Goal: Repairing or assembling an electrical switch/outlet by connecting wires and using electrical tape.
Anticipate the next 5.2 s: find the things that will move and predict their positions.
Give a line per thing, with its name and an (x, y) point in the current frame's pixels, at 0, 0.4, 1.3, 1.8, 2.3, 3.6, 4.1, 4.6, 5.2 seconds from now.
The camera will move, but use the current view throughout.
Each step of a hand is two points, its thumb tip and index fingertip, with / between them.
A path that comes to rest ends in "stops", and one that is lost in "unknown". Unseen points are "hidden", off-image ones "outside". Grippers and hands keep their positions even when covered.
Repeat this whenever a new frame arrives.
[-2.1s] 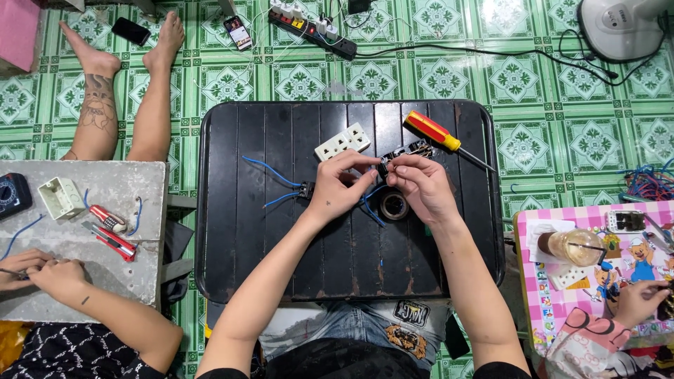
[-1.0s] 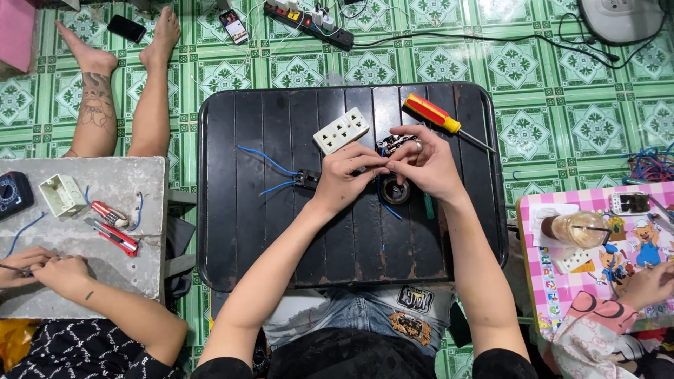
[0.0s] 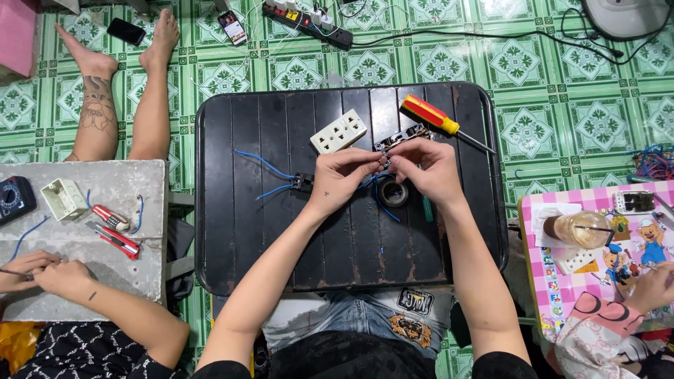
right hand: (392, 159)/(391, 151) (386, 168)/(387, 164) (386, 166)/(385, 168) (391, 163)/(394, 165) (384, 166)/(387, 168) (381, 169)/(387, 171) (384, 169)/(388, 172) (387, 167)/(388, 175) (391, 169)/(392, 173)

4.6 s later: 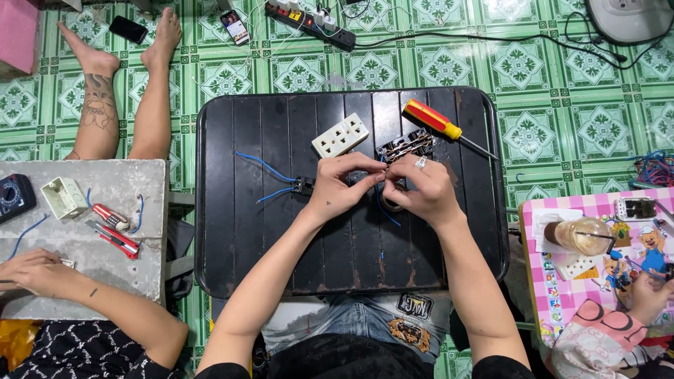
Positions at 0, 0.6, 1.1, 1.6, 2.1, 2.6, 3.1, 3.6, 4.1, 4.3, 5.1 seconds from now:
left hand: (383, 173)/(385, 166) (383, 171)/(382, 156) (386, 177)/(383, 154) (386, 181)/(383, 156) (386, 179)/(382, 156) (379, 169)/(383, 159) (381, 172)/(380, 161) (385, 177)/(382, 160) (379, 172)/(381, 151) (379, 172)/(383, 156) (381, 173)/(380, 149)

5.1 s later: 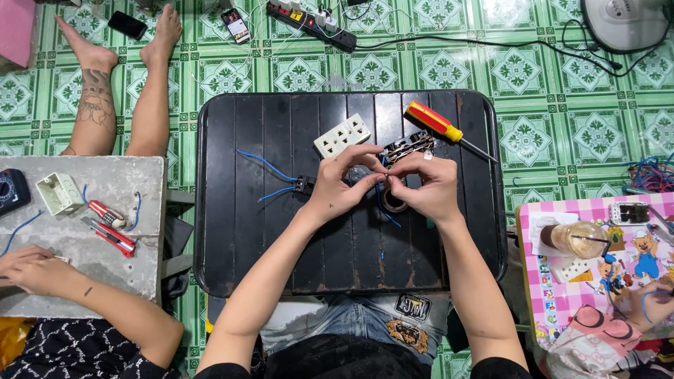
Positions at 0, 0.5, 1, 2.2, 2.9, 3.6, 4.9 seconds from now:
left hand: (382, 172)/(383, 147) (383, 172)/(389, 169) (383, 172)/(387, 170) (383, 171)/(390, 171) (383, 172)/(386, 166) (386, 173)/(387, 164) (384, 170)/(385, 151)

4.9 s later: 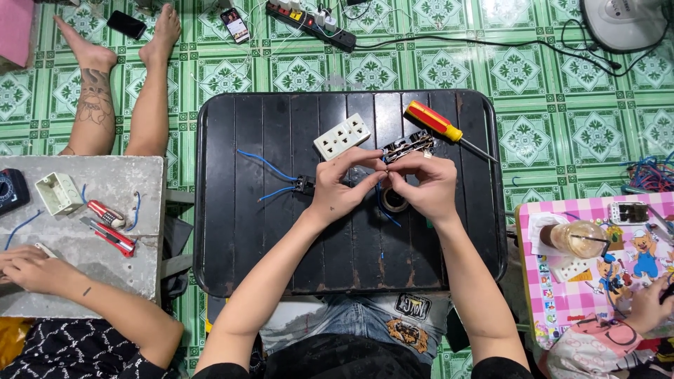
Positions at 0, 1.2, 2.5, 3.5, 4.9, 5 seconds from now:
left hand: (383, 169)/(384, 150) (384, 173)/(386, 150) (388, 172)/(392, 161) (374, 160)/(378, 151) (364, 157)/(367, 143) (369, 158)/(370, 142)
right hand: (386, 173)/(389, 168) (392, 172)/(395, 179) (392, 174)/(395, 182) (393, 168)/(418, 180) (413, 140)/(415, 142) (415, 143)/(418, 131)

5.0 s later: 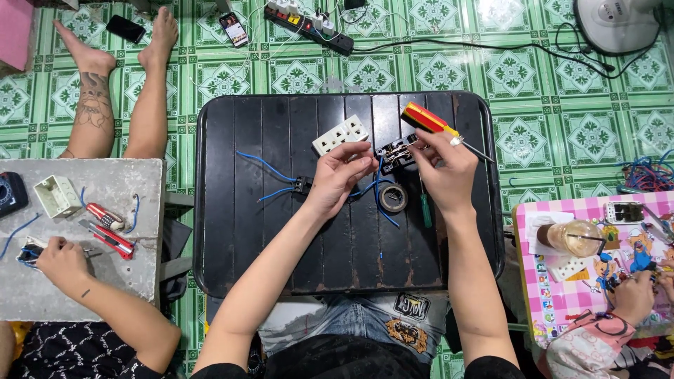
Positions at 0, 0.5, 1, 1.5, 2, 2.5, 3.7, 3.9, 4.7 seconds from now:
black electrical tape roll: (393, 198) (393, 198) (393, 198) (393, 198) (392, 200) (396, 199) (327, 136) (327, 155) (251, 181)
left hand: (367, 159)/(368, 143) (371, 164)/(374, 148) (356, 171)/(370, 159) (363, 163)/(371, 155) (393, 214)/(404, 180) (402, 215)/(405, 169) (311, 135)/(323, 112) (323, 160)/(332, 134) (264, 191)/(244, 163)
right hand: (413, 144)/(416, 133) (412, 147)/(418, 164) (413, 151)/(417, 157) (438, 133)/(435, 141) (419, 152)/(423, 155) (429, 141)/(433, 146) (449, 132)/(446, 139) (406, 128)/(406, 139) (262, 173)/(261, 169)

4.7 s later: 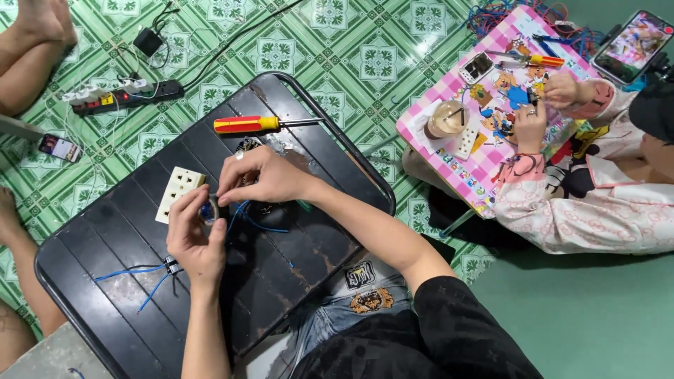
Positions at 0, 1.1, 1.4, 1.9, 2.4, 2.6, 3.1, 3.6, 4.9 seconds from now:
black electrical tape roll: (207, 211) (348, 175) (345, 173) (343, 172) (343, 171) (343, 173) (357, 175) (350, 170) (325, 169)
blue-handled cutting pliers: (553, 44) (553, 44) (553, 44) (553, 44) (553, 44) (553, 44) (553, 44) (553, 44) (384, 170)
left hand: (226, 217)/(205, 191) (342, 184)/(345, 154) (348, 185)/(346, 159) (350, 182)/(345, 158) (351, 183)/(345, 159) (350, 181)/(345, 159) (362, 185)/(353, 163) (358, 181)/(341, 156) (314, 172)/(318, 146)
right hand: (221, 200)/(220, 196) (362, 175)/(363, 172) (361, 175)/(363, 174) (361, 172)/(362, 175) (361, 173)/(359, 172) (362, 172)/(360, 173) (372, 175)/(373, 175) (460, 264)/(452, 270) (377, 168)/(385, 158)

